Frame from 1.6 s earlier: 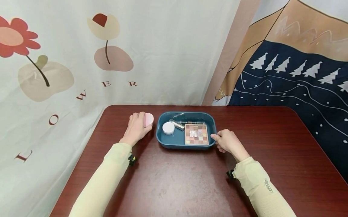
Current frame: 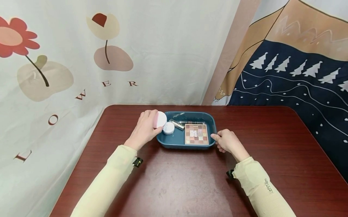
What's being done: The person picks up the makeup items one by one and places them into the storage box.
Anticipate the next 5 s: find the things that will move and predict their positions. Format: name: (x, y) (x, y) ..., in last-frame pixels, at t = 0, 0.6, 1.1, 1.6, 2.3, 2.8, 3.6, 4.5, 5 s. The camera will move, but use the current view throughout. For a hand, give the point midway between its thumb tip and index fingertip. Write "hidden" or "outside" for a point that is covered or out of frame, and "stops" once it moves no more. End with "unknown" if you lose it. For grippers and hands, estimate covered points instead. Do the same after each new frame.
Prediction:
round pink compact: (160, 120) (165, 121) (169, 124) (173, 129) (175, 134) (176, 136) (178, 137) stops
left hand: (155, 120) (160, 123) (164, 126) (169, 131) (171, 136) stops

